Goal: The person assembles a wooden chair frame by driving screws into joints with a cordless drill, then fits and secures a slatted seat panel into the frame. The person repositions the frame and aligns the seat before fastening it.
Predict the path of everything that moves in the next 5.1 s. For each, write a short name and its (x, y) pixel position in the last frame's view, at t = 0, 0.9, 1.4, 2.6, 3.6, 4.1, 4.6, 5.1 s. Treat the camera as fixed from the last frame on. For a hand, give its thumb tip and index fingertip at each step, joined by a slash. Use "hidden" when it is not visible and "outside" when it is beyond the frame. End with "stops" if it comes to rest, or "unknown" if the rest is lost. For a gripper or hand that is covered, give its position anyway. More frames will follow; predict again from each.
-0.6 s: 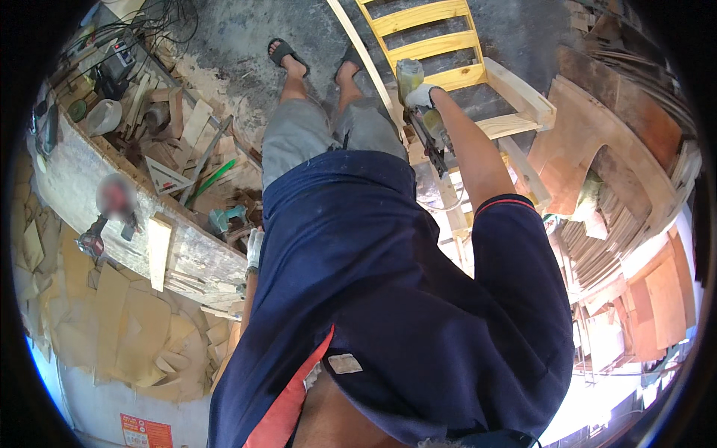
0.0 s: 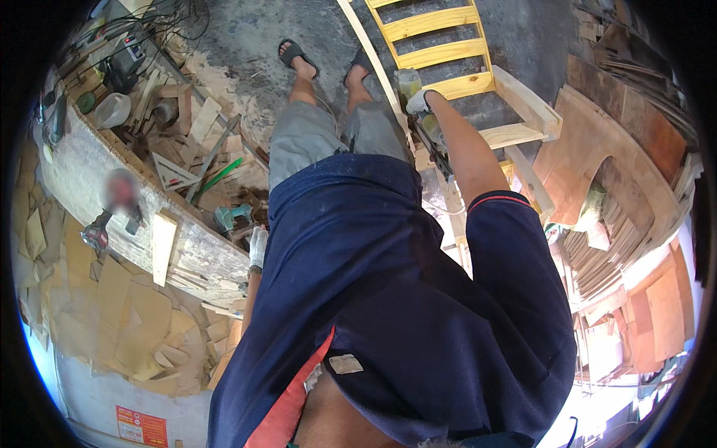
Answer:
long pale wooden plank: (164, 248) (162, 253) (180, 235) hidden hidden hidden hidden hidden
yellow-green pneumatic nail gun: (413, 101) (459, 89) (368, 79) hidden hidden hidden hidden hidden
left hand: (260, 227)/(261, 222) (172, 240)/(180, 249) (166, 241)/(174, 238) (30, 173)/(37, 177) unknown
right hand: (412, 111)/(414, 115) (423, 65)/(430, 55) (379, 82)/(388, 79) unknown

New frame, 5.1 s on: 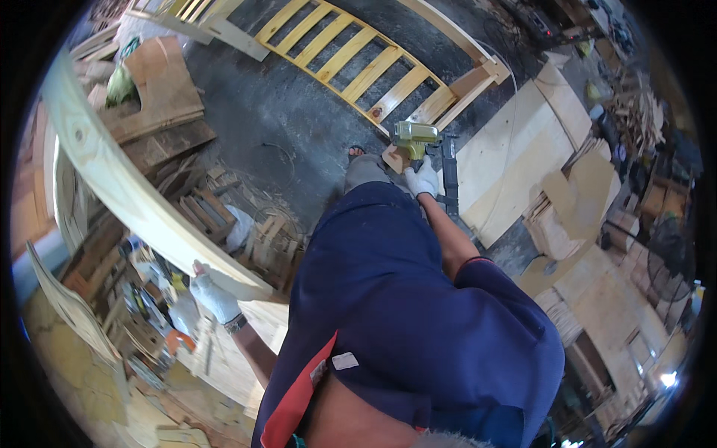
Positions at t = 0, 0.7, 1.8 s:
long pale wooden plank: (132, 202) (104, 107) (259, 21)
yellow-green pneumatic nail gun: (421, 147) (419, 136) (383, 124)
left hand: (195, 264)/(209, 271) (125, 173)/(132, 171) (208, 101)/(211, 101)
right hand: (409, 170)/(426, 157) (404, 160)/(424, 154) (298, 41)/(305, 37)

